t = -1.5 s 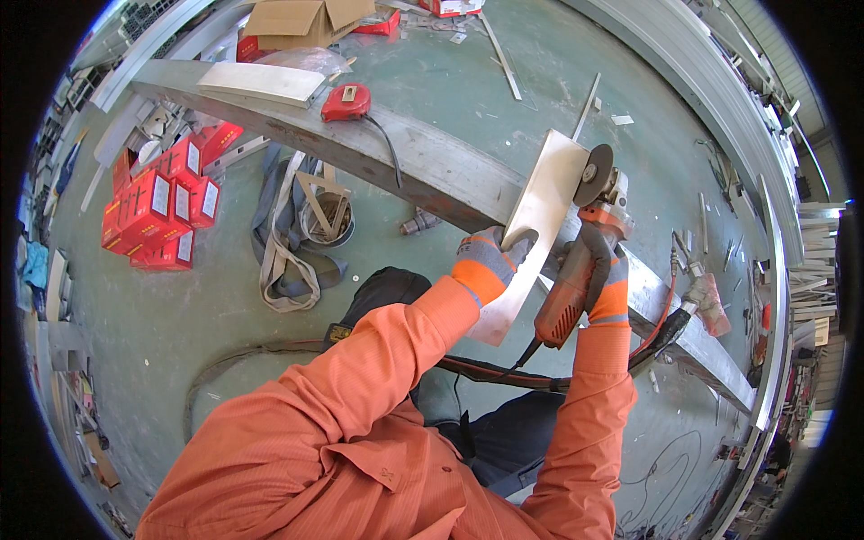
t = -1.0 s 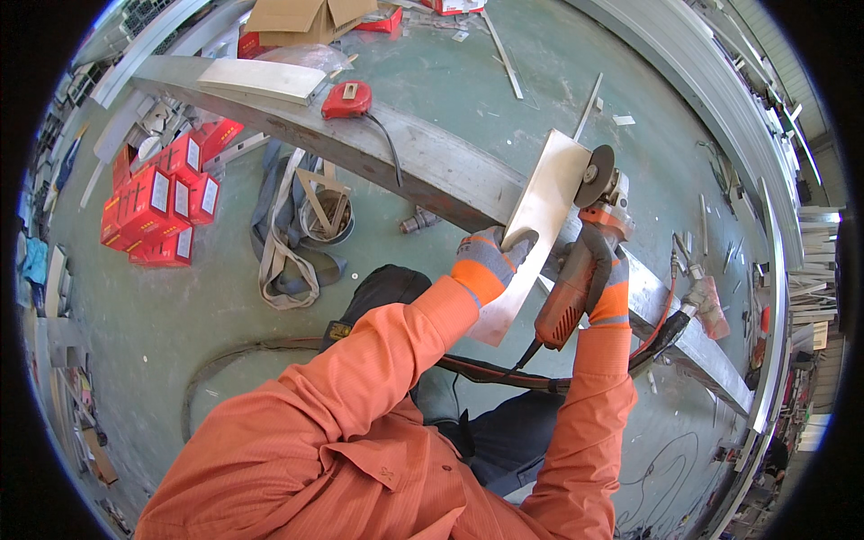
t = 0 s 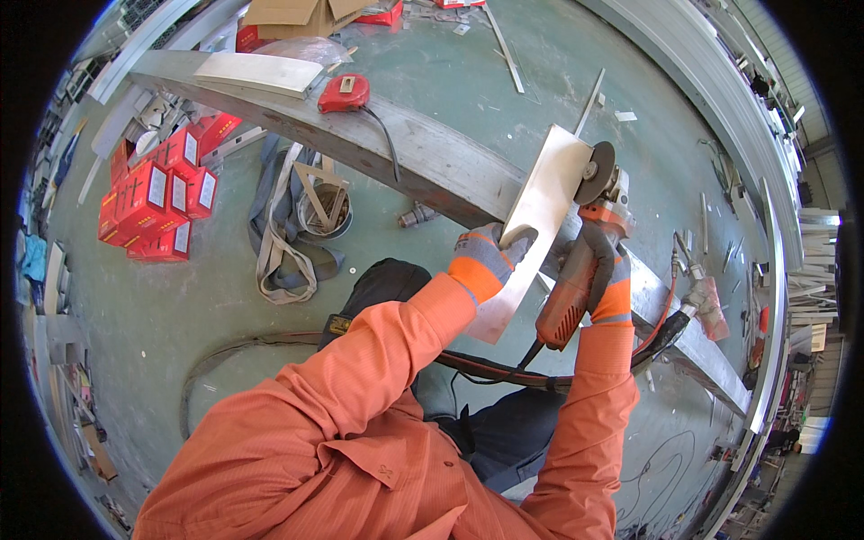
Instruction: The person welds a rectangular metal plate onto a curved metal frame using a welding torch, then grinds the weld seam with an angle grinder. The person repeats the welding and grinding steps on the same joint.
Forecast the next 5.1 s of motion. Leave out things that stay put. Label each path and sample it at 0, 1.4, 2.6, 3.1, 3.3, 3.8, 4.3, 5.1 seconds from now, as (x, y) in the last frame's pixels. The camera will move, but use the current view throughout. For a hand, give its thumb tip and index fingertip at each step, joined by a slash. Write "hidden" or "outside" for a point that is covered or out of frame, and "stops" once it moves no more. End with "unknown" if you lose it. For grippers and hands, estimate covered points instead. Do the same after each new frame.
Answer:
rectangular aluminium tube: (536, 223) (482, 191) (477, 155) (477, 155) (477, 155) (477, 155) (482, 150) (478, 190)
orange angle grinder: (582, 263) (610, 412) (621, 447) (641, 456) (644, 455) (636, 461) (602, 443) (581, 436)
left hand: (531, 237)/(507, 241) (495, 184)/(459, 177) (551, 210)/(553, 170) (545, 438)/(547, 399) (543, 441)/(546, 406) (568, 428)/(587, 408) (457, 176)/(496, 119) (456, 213)/(526, 203)
right hand: (592, 226)/(584, 233) (625, 407)/(613, 382) (631, 440)/(622, 414) (616, 436)/(602, 418) (619, 440)/(609, 422) (617, 416)/(598, 406) (564, 410)/(552, 409) (496, 436)/(499, 441)

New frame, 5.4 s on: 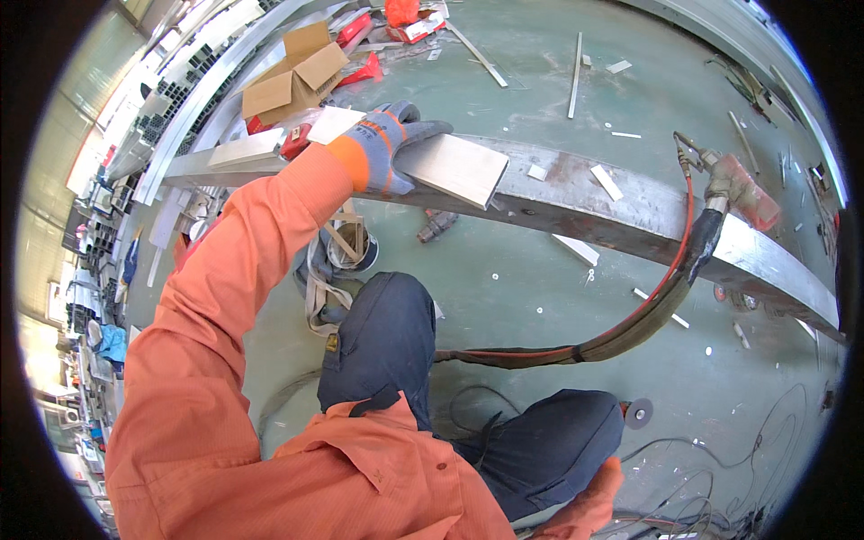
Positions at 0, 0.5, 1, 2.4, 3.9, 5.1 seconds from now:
rectangular aluminium tube: (402, 153) (444, 254) (432, 279) (408, 261) (459, 142) (438, 161)
small rectangular metal end plate: (606, 182) (606, 182) (606, 182) (606, 182) (606, 179) (542, 175)
left hand: (404, 183)/(443, 127) (422, 292)/(482, 205) (416, 326)/(449, 227) (365, 285)/(447, 282) (475, 184)/(498, 120) (527, 201)/(529, 149)
right hand: (606, 439)/(603, 444) (563, 266)/(558, 236) (521, 241)/(500, 247) (537, 210)/(495, 206) (610, 193)/(620, 178) (554, 186)/(554, 157)

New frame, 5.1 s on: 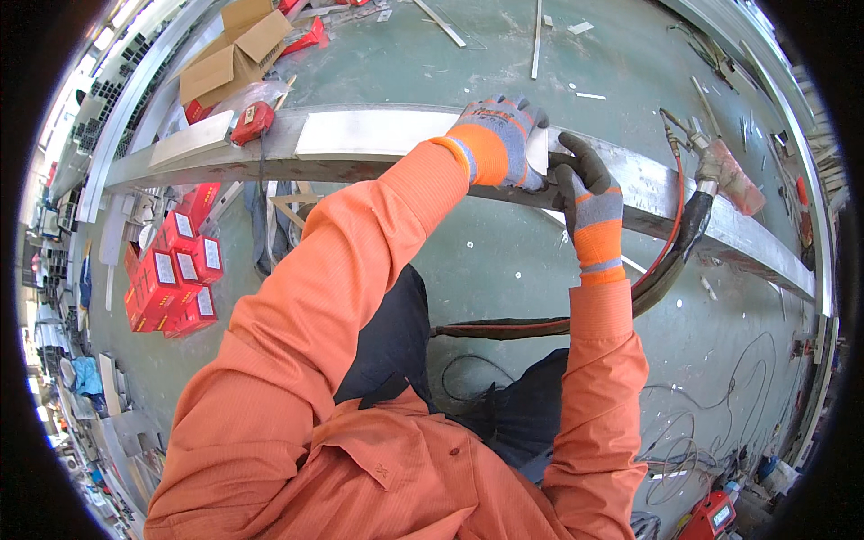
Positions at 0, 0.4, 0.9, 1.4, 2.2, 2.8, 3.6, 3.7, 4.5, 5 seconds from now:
left hand: (532, 181)/(530, 125) (532, 180)/(520, 127) (523, 182)/(541, 135) (526, 192)/(543, 158) (548, 188)/(546, 159) (546, 182)/(545, 159) (548, 180)/(545, 163) (549, 183)/(546, 163) (529, 180)/(533, 166) (538, 193)/(549, 162)
right hand: (563, 167)/(562, 137) (557, 187)/(564, 147) (549, 213)/(569, 149) (562, 156)/(557, 140) (546, 139)/(546, 140) (542, 136)/(540, 136) (546, 140)/(544, 139) (548, 140)/(543, 138) (551, 138)/(545, 136) (562, 186)/(561, 149)

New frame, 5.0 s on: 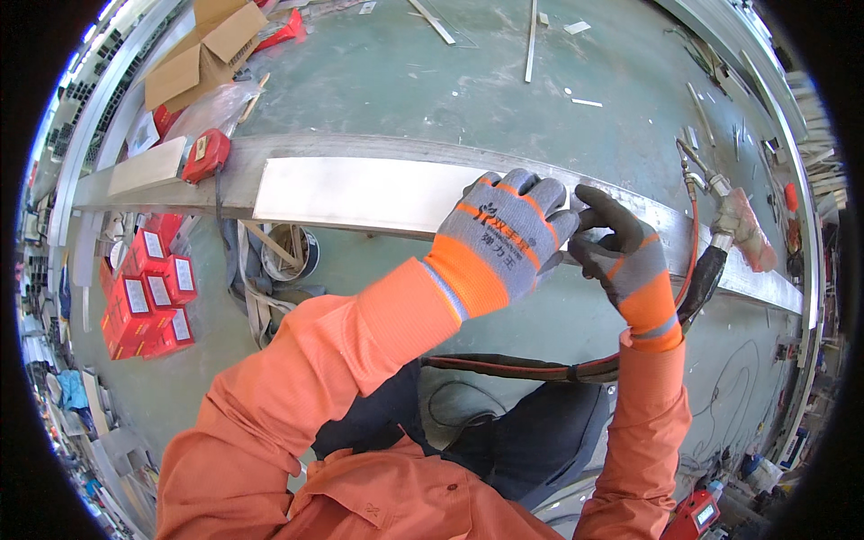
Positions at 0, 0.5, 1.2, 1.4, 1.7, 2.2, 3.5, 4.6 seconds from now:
welding torch with plastic wrap and hose: (736, 221) (736, 221) (736, 221) (736, 221) (736, 221) (736, 221) (736, 221) (704, 306)
right hand: (577, 244)/(577, 196) (572, 242)/(561, 204) (570, 243)/(561, 204) (568, 242)/(562, 202) (568, 243)/(561, 205) (566, 193)/(553, 182) (712, 235)/(710, 221) (681, 359)/(677, 343)

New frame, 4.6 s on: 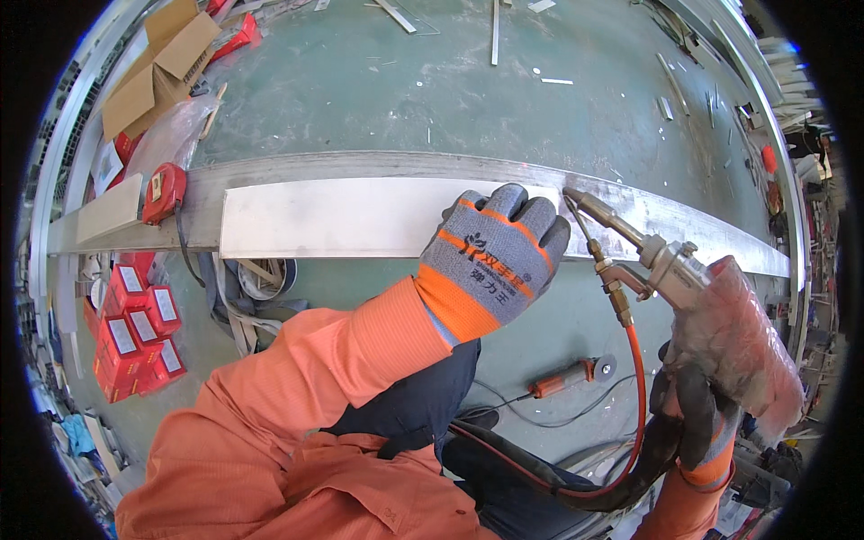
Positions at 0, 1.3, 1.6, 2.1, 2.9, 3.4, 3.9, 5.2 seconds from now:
welding torch with plastic wrap and hose: (702, 304) (697, 311) (715, 342) (763, 472) (725, 426) (697, 352) (696, 334) (698, 323)
left hand: (536, 263)/(546, 223) (538, 249)/(548, 222) (541, 261)/(552, 226) (409, 254)/(428, 190) (504, 282)/(536, 221) (529, 256)/(559, 221) (539, 254)/(562, 225) (541, 244)/(564, 221)
right hand: (683, 369)/(677, 345) (654, 383)/(678, 349) (685, 406)/(717, 328) (773, 438)/(734, 438) (699, 443)/(712, 399) (667, 388)/(675, 346) (689, 372)/(680, 332) (695, 365)/(691, 325)

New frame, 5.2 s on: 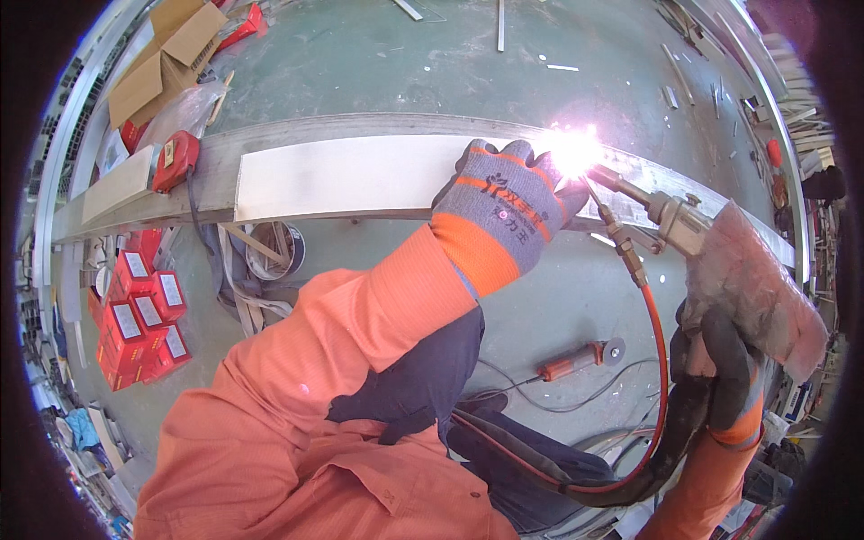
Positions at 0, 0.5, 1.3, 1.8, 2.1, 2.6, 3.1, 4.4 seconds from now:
rectangular aluminium tube: (404, 174) (404, 173) (399, 173) (395, 180) (403, 178) (406, 163) (408, 136) (401, 143)
welding torch with plastic wrap and hose: (715, 256) (716, 265) (714, 286) (714, 293) (713, 306) (742, 360) (729, 307) (719, 308)
left hand: (554, 205)/(575, 184) (534, 218)/(560, 197) (498, 244)/(519, 209) (510, 250)/(522, 203) (446, 217)/(475, 138) (391, 190)/(426, 133) (405, 163)/(404, 113) (406, 168)/(403, 120)
right hand: (713, 319)/(704, 285) (709, 329)/(706, 302) (699, 358)/(690, 345) (695, 362)/(694, 344) (695, 372)/(687, 359) (715, 421)/(724, 369) (719, 361)/(708, 323) (698, 365)/(693, 323)

